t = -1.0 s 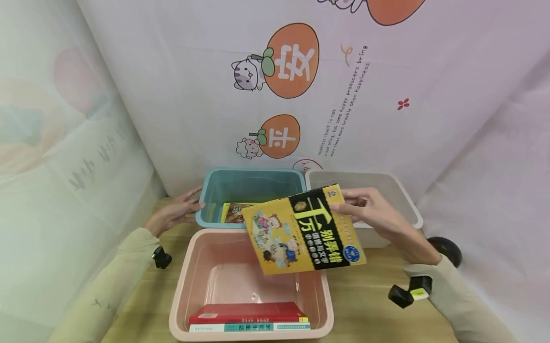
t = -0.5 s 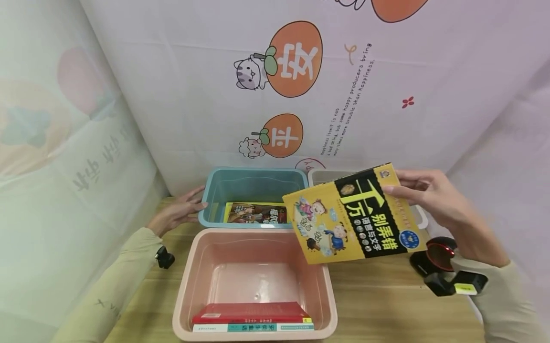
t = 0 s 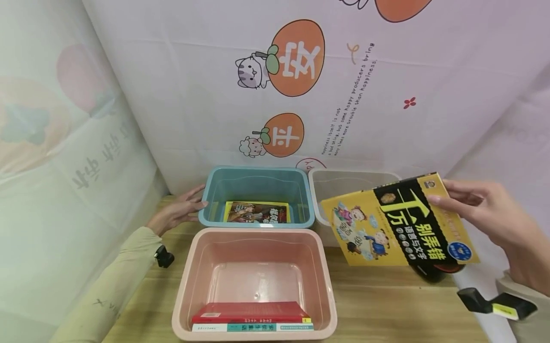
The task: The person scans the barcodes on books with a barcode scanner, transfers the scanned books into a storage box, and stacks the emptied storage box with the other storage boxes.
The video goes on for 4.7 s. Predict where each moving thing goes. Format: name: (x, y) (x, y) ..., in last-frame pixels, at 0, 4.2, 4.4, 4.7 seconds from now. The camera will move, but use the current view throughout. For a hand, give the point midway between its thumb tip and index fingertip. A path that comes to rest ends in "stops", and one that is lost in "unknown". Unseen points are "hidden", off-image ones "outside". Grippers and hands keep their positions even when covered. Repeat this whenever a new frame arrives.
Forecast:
yellow and black book: (399, 222) hidden (355, 197) (326, 188)

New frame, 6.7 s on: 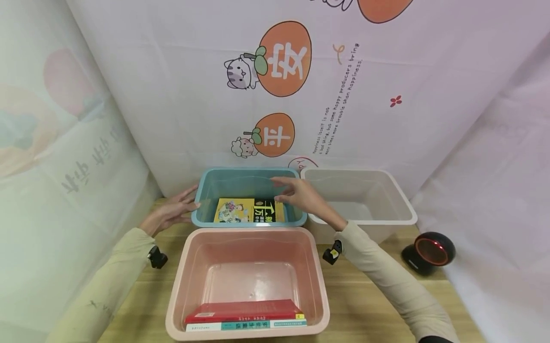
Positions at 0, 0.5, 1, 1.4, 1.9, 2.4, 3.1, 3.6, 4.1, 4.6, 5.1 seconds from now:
red book: (244, 312) (244, 312) (244, 312) (244, 312) (244, 312) (244, 312) (245, 305) (244, 295) (252, 267) (269, 263) (280, 253)
right hand: (277, 189) (274, 199) (275, 218) (273, 235) (270, 277) (278, 313) (285, 314) (287, 285) (279, 252) (286, 240) (302, 226)

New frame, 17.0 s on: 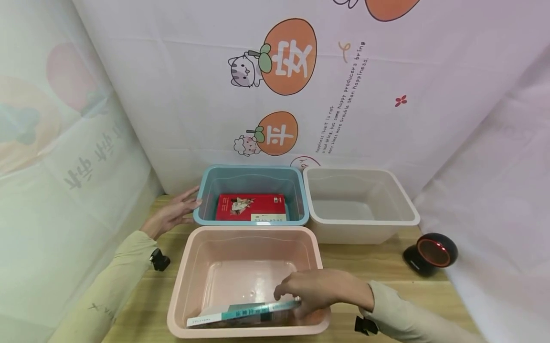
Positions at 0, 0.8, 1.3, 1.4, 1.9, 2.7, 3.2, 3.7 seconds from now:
white and teal fairy-tale book: (245, 315) (247, 318) (247, 317) (245, 316) (238, 288) (278, 241) (317, 231) (374, 222)
right hand: (295, 307) (295, 320) (287, 322) (288, 315) (280, 266) (307, 211) (345, 199) (406, 187)

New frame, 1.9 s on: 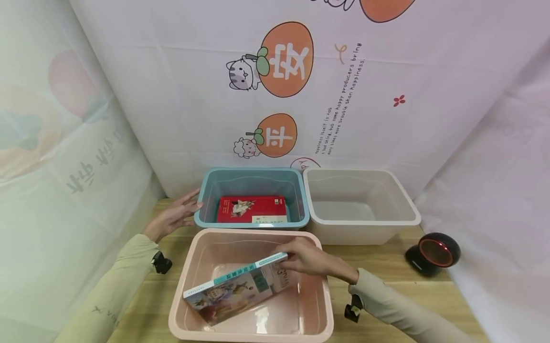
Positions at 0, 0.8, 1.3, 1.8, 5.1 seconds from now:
white and teal fairy-tale book: (238, 290) (278, 241) (316, 231) (372, 222) (350, 196)
right hand: (280, 267) (306, 212) (344, 199) (404, 186) (394, 176)

